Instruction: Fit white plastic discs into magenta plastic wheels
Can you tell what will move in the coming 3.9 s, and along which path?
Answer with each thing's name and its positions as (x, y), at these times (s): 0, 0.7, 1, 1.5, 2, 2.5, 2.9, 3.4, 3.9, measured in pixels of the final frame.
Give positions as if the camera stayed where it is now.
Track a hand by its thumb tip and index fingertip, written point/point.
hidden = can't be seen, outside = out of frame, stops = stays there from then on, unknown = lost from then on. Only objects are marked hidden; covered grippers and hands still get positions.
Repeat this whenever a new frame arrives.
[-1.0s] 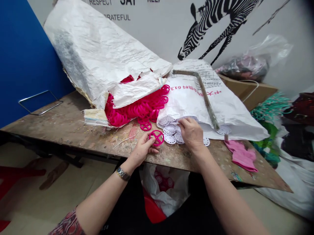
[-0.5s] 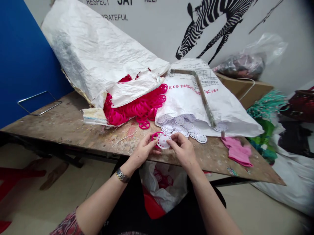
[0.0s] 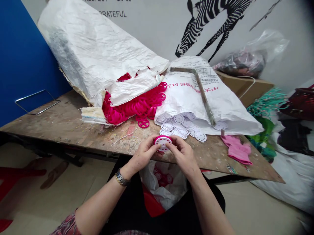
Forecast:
magenta plastic wheel: (162, 142) (164, 146) (163, 146) (168, 150) (176, 176) hidden hidden hidden hidden
white perforated plastic disc: (163, 144) (164, 149) (163, 148) (167, 154) hidden hidden hidden hidden hidden
magenta plastic wheel: hidden hidden hidden hidden hidden (142, 122) (161, 143) (158, 144) (156, 141)
left hand: (161, 145)/(164, 140) (164, 147)/(167, 147) (164, 151)/(166, 144) (167, 157)/(172, 146) (141, 122)/(142, 122) (142, 129)/(143, 129) (156, 148)/(160, 148) (157, 142)/(158, 139) (156, 139)/(155, 138)
right hand: (167, 142)/(166, 139) (167, 146)/(166, 147) (166, 147)/(166, 145) (169, 152)/(168, 150) (179, 175)/(177, 171) (172, 168)/(168, 167) (168, 140)/(166, 139) (164, 141)/(163, 140) (177, 127)/(179, 125)

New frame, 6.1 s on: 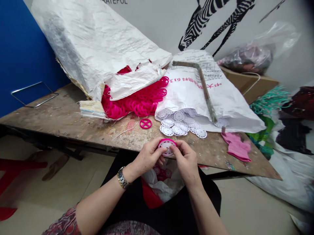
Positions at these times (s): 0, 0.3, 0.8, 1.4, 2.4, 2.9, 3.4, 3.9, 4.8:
magenta plastic wheel: (167, 146) (167, 147) (168, 148) (167, 161) hidden hidden hidden hidden hidden
white perforated plastic disc: (167, 148) (166, 151) (167, 150) (167, 164) hidden hidden hidden hidden hidden
magenta plastic wheel: (145, 123) (145, 123) (145, 123) (145, 123) (146, 123) (150, 132) (152, 133) (156, 136) (159, 141)
white perforated plastic disc: hidden hidden hidden hidden hidden hidden (183, 127) (183, 123) (160, 142)
left hand: (167, 148)/(169, 146) (166, 146)/(169, 148) (168, 152)/(170, 148) (164, 167)/(170, 156) (147, 127)/(148, 127) (149, 130)/(149, 134) (148, 131)/(148, 133) (151, 134)/(152, 134) (161, 140)/(161, 138)
right hand: (171, 145)/(169, 146) (168, 147)/(167, 146) (169, 148)/(169, 148) (171, 158)/(168, 161) (168, 180)/(162, 176) (188, 135)/(186, 132) (181, 127)/(183, 129) (183, 126)/(180, 125) (166, 147)/(163, 139)

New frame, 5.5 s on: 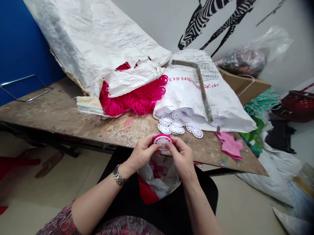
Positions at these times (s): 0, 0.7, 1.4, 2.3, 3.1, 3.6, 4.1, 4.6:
magenta plastic wheel: (163, 141) (163, 146) (167, 148) hidden hidden hidden hidden hidden
white perforated plastic disc: (163, 144) (162, 149) (166, 153) hidden hidden hidden hidden hidden
magenta plastic wheel: hidden hidden hidden hidden (162, 142) (157, 140) (153, 133) (154, 135)
left hand: (162, 144)/(163, 141) (161, 143)/(160, 149) (164, 153)/(165, 153) (144, 113)/(146, 113) (158, 147)/(163, 147) (158, 138)/(159, 135) (154, 132)/(153, 131) (156, 132)/(155, 132)
right hand: (166, 142)/(164, 142) (165, 145)/(163, 148) (166, 148)/(166, 151) (165, 171)/(162, 167) (169, 138)/(168, 136) (167, 134)/(165, 133) (174, 124)/(179, 125) (175, 129)/(173, 126)

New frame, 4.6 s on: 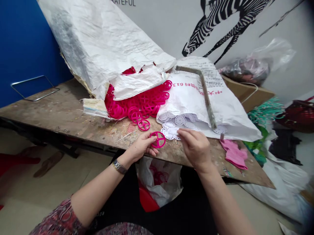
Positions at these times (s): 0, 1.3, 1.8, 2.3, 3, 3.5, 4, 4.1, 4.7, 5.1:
magenta plastic wheel: (158, 140) (165, 148) (164, 148) (164, 143) (167, 148) (166, 151) (169, 154) (169, 153) (169, 153) (169, 166)
white perforated plastic disc: (175, 131) (171, 144) (169, 147) (171, 144) (167, 150) (166, 154) (169, 157) (169, 157) (169, 154) (168, 167)
left hand: (159, 137)/(158, 137) (157, 149)/(166, 147) (158, 150)/(167, 147) (165, 149)/(165, 136) (166, 149)/(168, 145) (164, 148)/(166, 152) (170, 156)/(170, 156) (170, 155)/(170, 154) (169, 157)/(171, 149) (160, 145)/(162, 139)
right hand: (179, 135)/(177, 132) (177, 145)/(178, 145) (173, 149)/(171, 139) (171, 147)/(172, 138) (170, 148)/(168, 147) (168, 152)/(167, 153) (171, 150)/(169, 152) (171, 149)/(170, 151) (170, 156)/(170, 151) (172, 168)/(169, 163)

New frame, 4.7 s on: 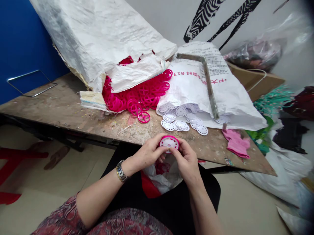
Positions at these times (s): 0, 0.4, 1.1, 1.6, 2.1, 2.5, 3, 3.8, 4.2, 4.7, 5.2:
magenta plastic wheel: (169, 143) (169, 156) hidden hidden hidden hidden hidden hidden hidden hidden hidden
white perforated plastic disc: (169, 144) (169, 157) hidden hidden hidden hidden hidden hidden hidden hidden hidden
magenta plastic wheel: (144, 117) (144, 117) (154, 120) (157, 128) (156, 127) (158, 129) (164, 138) (167, 138) (168, 140) stops
white perforated plastic disc: hidden hidden hidden (180, 125) (181, 124) (181, 124) (169, 135) (168, 141) (168, 144) stops
left hand: (168, 148)/(171, 139) (160, 136)/(162, 130) (154, 124)/(154, 126) (156, 126)/(154, 129) (156, 125)/(153, 128) (155, 125)/(154, 128) (163, 131)/(162, 135) (167, 139)/(169, 139) (166, 139)/(168, 143) (169, 143)/(170, 141) (169, 146)/(173, 136)
right hand: (170, 146)/(170, 141) (172, 158)/(170, 153) (185, 141)/(181, 139) (180, 123)/(183, 119) (179, 124)/(184, 121) (183, 122)/(187, 126) (171, 133)/(174, 135) (169, 139)/(171, 138) (169, 141)/(171, 140) (171, 140)/(170, 140) (173, 139)/(171, 141)

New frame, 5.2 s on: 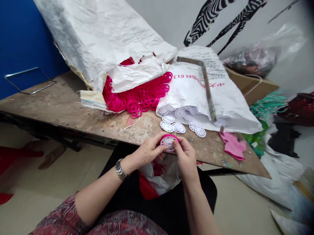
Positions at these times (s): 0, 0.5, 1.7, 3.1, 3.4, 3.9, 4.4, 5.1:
white perforated plastic disc: (169, 144) (170, 150) hidden hidden hidden hidden hidden hidden
magenta plastic wheel: (136, 110) (136, 110) (136, 110) (138, 114) (149, 126) (163, 140) (168, 142) (168, 145)
white perforated plastic disc: (168, 127) (168, 127) (176, 134) (170, 144) (167, 140) (167, 141) (167, 146) (168, 147)
left hand: (169, 147)/(172, 137) (170, 153)/(177, 142) (169, 135)/(172, 134) (139, 113)/(140, 112) (149, 120)/(147, 121) (164, 140)/(166, 137) (167, 145)/(169, 143) (168, 148)/(170, 141)
right hand: (172, 140)/(170, 142) (170, 148)/(170, 148) (186, 141)/(175, 141) (172, 146)/(171, 148) (170, 141)/(169, 143) (170, 141)/(173, 140) (170, 145)/(168, 143) (171, 144)/(169, 145)

